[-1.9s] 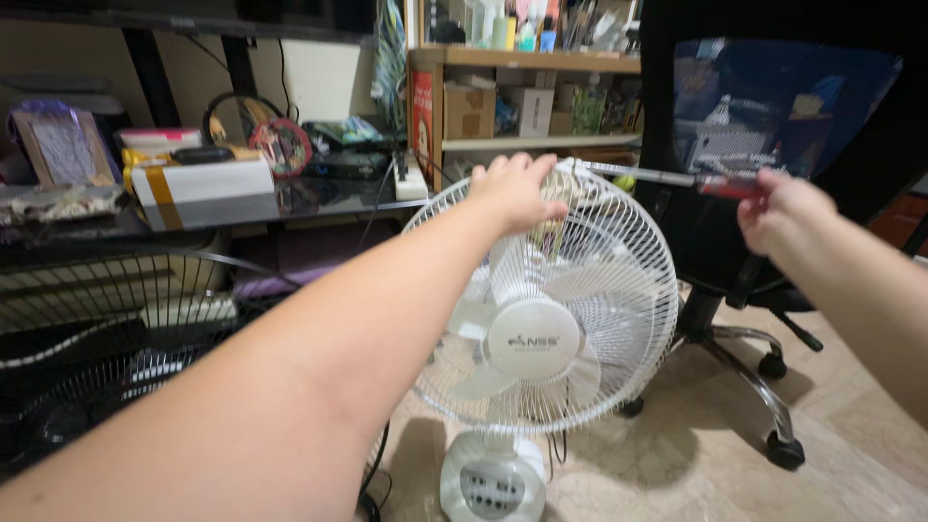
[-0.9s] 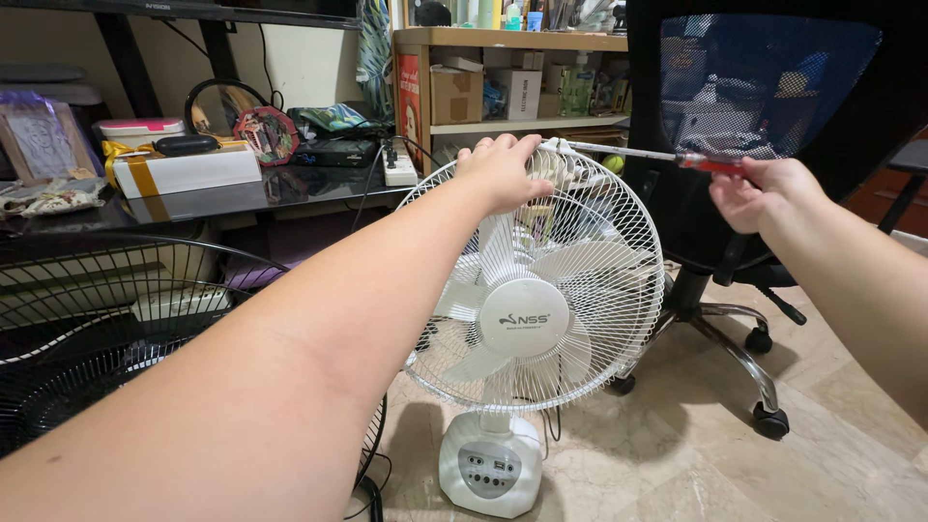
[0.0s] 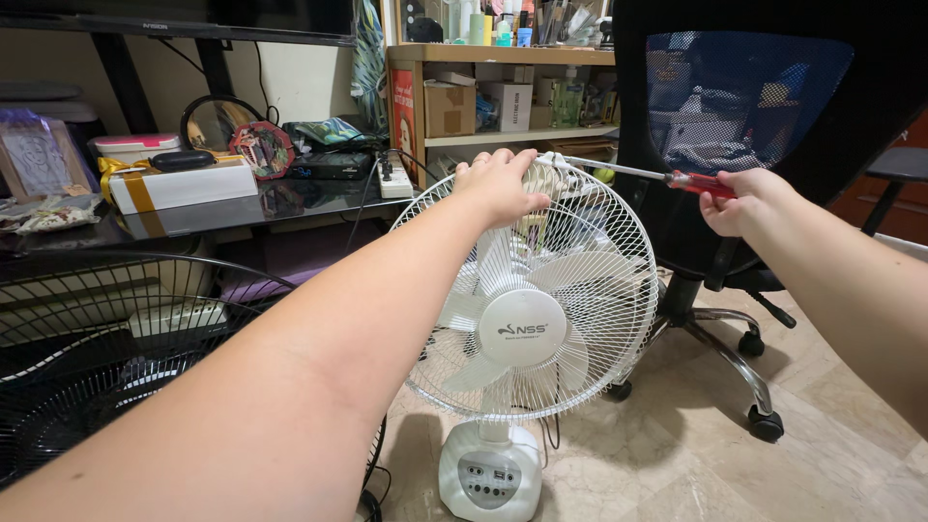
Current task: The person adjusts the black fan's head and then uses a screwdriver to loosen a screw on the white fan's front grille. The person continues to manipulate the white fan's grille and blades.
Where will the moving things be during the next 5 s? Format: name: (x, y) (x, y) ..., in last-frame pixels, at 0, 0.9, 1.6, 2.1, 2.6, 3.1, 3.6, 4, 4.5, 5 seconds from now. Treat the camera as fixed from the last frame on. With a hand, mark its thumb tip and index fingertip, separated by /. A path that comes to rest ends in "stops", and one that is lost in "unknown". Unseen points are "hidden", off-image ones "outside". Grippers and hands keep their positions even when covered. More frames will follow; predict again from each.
right hand: (728, 175)/(717, 180) (722, 177)/(711, 179) (727, 187)/(713, 186) (731, 169)/(724, 178) (724, 180)/(712, 183) (730, 182)/(715, 187) (737, 169)/(725, 174) (735, 167)/(735, 186) (735, 173)/(719, 172) (740, 159)/(729, 166)

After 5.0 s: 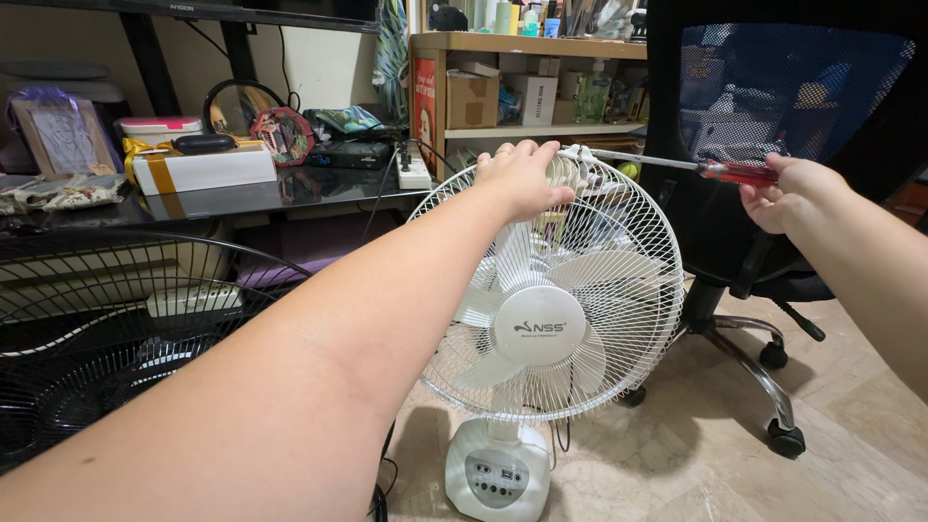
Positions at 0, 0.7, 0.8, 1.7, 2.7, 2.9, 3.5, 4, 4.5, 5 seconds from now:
right hand: (776, 162)/(764, 168) (762, 181)/(746, 180) (767, 184)/(753, 181) (771, 167)/(755, 170) (772, 165)/(762, 170) (770, 170)/(759, 175) (773, 182)/(763, 183) (770, 167)/(760, 175) (771, 168)/(755, 174) (771, 177)/(754, 177)

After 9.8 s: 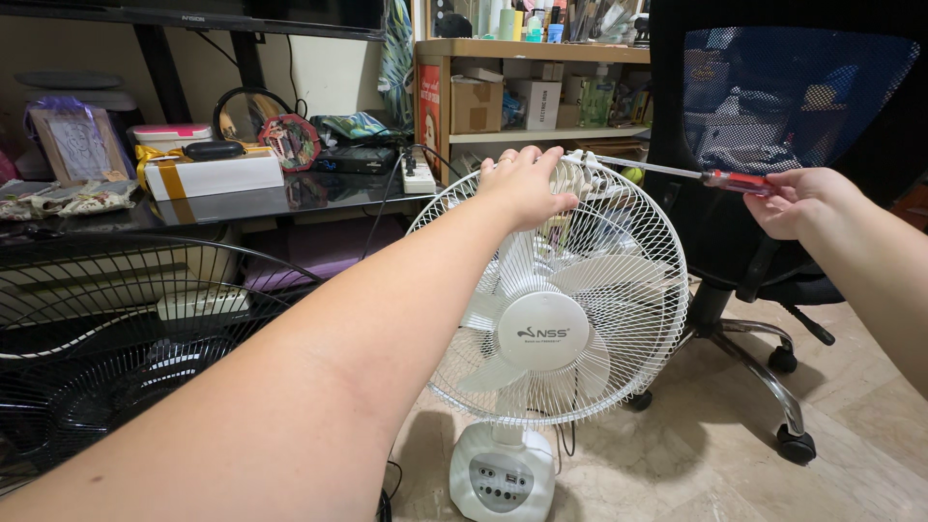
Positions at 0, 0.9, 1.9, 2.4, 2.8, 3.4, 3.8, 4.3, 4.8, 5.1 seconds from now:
right hand: (773, 177)/(757, 179) (778, 186)/(768, 177) (774, 172)/(765, 174) (774, 181)/(762, 183) (777, 169)/(764, 178) (780, 170)/(760, 177) (778, 176)/(761, 177) (783, 173)/(769, 181) (790, 187)/(772, 184) (783, 169)/(772, 178)

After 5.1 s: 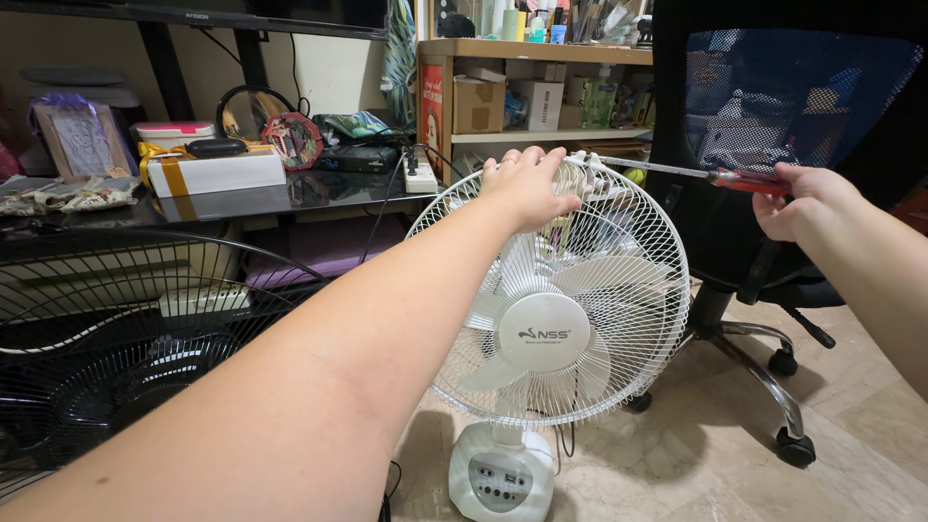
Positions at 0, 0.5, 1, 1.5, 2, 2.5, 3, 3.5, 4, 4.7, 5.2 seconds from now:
right hand: (786, 170)/(775, 180) (786, 177)/(764, 175) (779, 169)/(767, 173) (791, 165)/(775, 172) (779, 175)/(774, 183) (779, 181)/(764, 180) (771, 186)/(763, 183) (770, 173)/(765, 182) (777, 178)/(761, 181) (772, 178)/(763, 177) (786, 161)/(772, 172)

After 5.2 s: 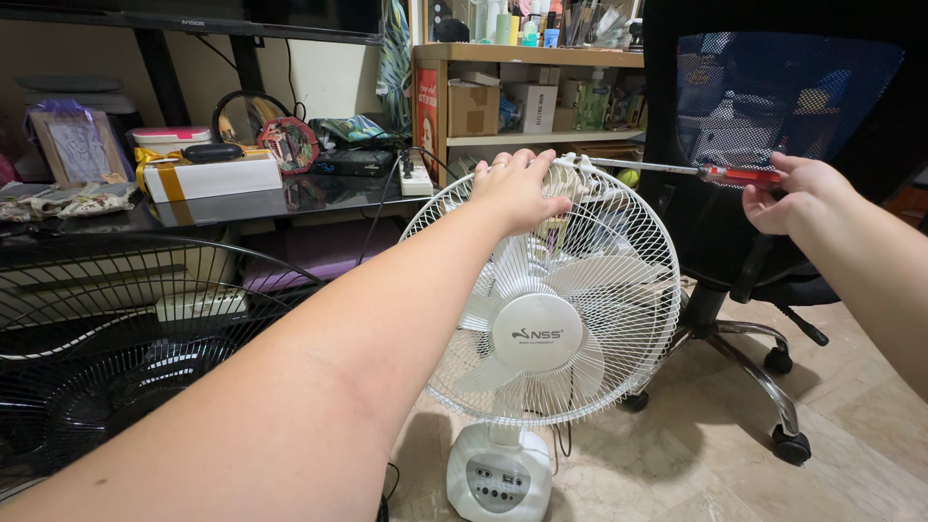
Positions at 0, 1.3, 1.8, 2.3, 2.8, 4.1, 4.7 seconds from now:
right hand: (779, 162)/(766, 172) (777, 174)/(766, 174) (774, 160)/(762, 165) (781, 163)/(768, 171) (781, 172)/(763, 174) (776, 169)/(759, 173) (775, 185)/(765, 184)

